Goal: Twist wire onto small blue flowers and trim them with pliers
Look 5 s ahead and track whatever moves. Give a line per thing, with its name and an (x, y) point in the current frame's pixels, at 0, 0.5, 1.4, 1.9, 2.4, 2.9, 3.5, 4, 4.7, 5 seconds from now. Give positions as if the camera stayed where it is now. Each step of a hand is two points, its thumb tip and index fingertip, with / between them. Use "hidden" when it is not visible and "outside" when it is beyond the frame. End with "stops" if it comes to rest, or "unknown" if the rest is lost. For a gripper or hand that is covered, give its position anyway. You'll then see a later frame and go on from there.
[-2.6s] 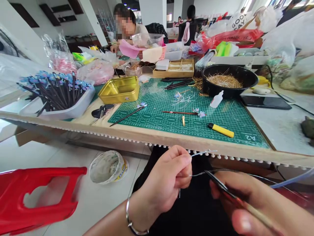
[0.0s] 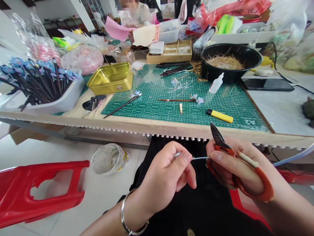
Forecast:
red-handled cutting pliers: (234, 159) (236, 191) (213, 190) (217, 185) (225, 192) (217, 188) (218, 190) (215, 189) (213, 186) (216, 187)
light blue wrapped wire stem: (197, 159) (194, 151) (197, 150) (198, 148) (197, 146) (202, 151) (202, 156) (202, 152) (200, 151) (203, 154)
left hand: (190, 151)/(189, 162) (184, 146)/(185, 158) (186, 146)/(188, 160) (187, 151)/(192, 162) (186, 147)/(189, 159) (189, 152)/(194, 165) (187, 156)/(191, 164) (188, 153)/(193, 164) (188, 169)/(194, 164) (187, 169)/(190, 169)
right hand: (211, 155)/(212, 164) (226, 207)/(209, 203) (205, 193)/(201, 212) (209, 184)/(208, 211) (217, 195)/(214, 220) (213, 192)/(205, 213) (216, 195)/(215, 219) (214, 198)/(214, 221) (217, 196)/(208, 216) (218, 196)/(213, 219)

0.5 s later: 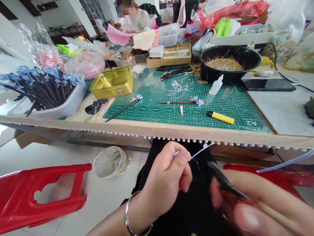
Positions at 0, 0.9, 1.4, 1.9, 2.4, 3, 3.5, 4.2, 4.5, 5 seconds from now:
red-handled cutting pliers: (238, 195) (212, 192) (215, 187) (222, 194) (216, 190) (218, 193) (216, 192) (216, 190) (219, 191) (260, 178)
light blue wrapped wire stem: (195, 155) (198, 154) (199, 152) (198, 149) (203, 154) (204, 160) (203, 156) (201, 154) (204, 157) (195, 151)
left hand: (185, 149)/(186, 162) (187, 150)/(190, 164) (188, 155)/(193, 166) (186, 150)/(190, 162) (190, 156)/(195, 169) (188, 160)/(192, 168) (189, 157)/(194, 168) (189, 173)/(195, 167) (189, 172)/(191, 172) (180, 154)/(182, 164)
right hand: (229, 212)/(212, 208) (207, 198)/(203, 217) (210, 189)/(210, 216) (219, 200)/(216, 225) (215, 196)/(207, 218) (217, 200)/(217, 224) (216, 203)/(217, 227) (219, 200)/(211, 221) (220, 201)/(216, 224) (240, 177)/(228, 164)

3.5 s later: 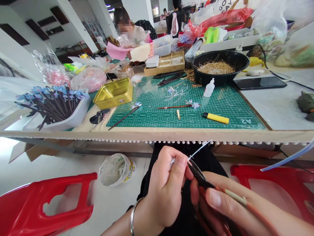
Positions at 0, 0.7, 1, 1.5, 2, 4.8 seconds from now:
red-handled cutting pliers: (209, 187) (209, 186) (210, 186) (250, 172) (247, 111) (247, 112)
light blue wrapped wire stem: (194, 154) (192, 153) (196, 155) (187, 150) (176, 150) hidden
small white glue bottle: (209, 88) (209, 88) (209, 88) (209, 88) (209, 88) (217, 85)
left hand: (182, 156)/(187, 166) (183, 171)/(187, 165) (183, 170)/(186, 170) (173, 154)/(176, 163) (164, 148)/(166, 161) (127, 167)/(130, 166)
right hand: (202, 194)/(209, 218) (207, 192)/(204, 214) (205, 191)/(207, 215) (227, 171)/(220, 161) (236, 103)/(237, 107) (214, 85)/(219, 85)

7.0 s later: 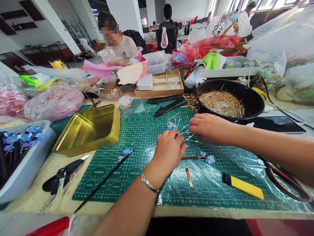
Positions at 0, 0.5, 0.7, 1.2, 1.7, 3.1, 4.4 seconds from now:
bunch of pale blue wire pieces: (186, 136) (185, 136) (185, 139) (184, 140) (187, 139) (186, 141) (183, 142)
left hand: (186, 145)/(183, 141) (185, 145)/(184, 143) (185, 144)/(183, 142) (177, 140)/(180, 141) (173, 134)/(176, 134) (175, 138)/(180, 140) (175, 137)/(176, 136)
right hand: (195, 134)/(195, 135) (188, 135)/(187, 132) (188, 144)/(185, 136) (194, 141)/(191, 140) (208, 114)/(202, 116) (195, 140)/(194, 140) (186, 138)/(183, 138)

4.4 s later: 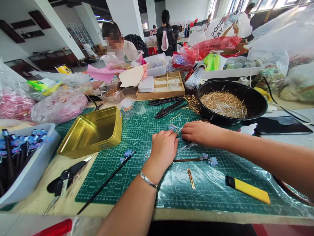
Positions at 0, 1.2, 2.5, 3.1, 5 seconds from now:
bunch of pale blue wire pieces: (184, 144) (183, 145) (184, 145) (191, 138) (155, 144)
left hand: (177, 138)/(178, 137) (175, 139)/(177, 139) (159, 124)/(163, 121) (182, 144)/(180, 147) (143, 143)/(144, 142)
right hand: (188, 140)/(185, 139) (191, 140)/(190, 141) (192, 141)/(185, 141) (226, 172)/(205, 157) (190, 192)/(182, 179)

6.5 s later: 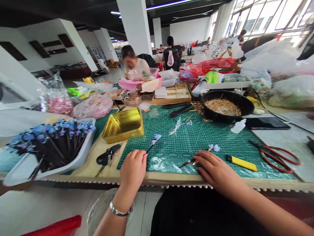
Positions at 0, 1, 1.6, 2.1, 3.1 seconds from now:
black hair stick with blue flower: (148, 150) (176, 170) (177, 173) (166, 178) (140, 161)
left hand: (144, 154)/(145, 154) (167, 176)/(170, 179) (170, 179)/(175, 184) (166, 176)/(170, 182) (138, 168)/(142, 162)
right hand: (200, 167)/(193, 158) (197, 151)/(193, 152) (202, 151)/(200, 156) (209, 152)/(205, 153) unknown

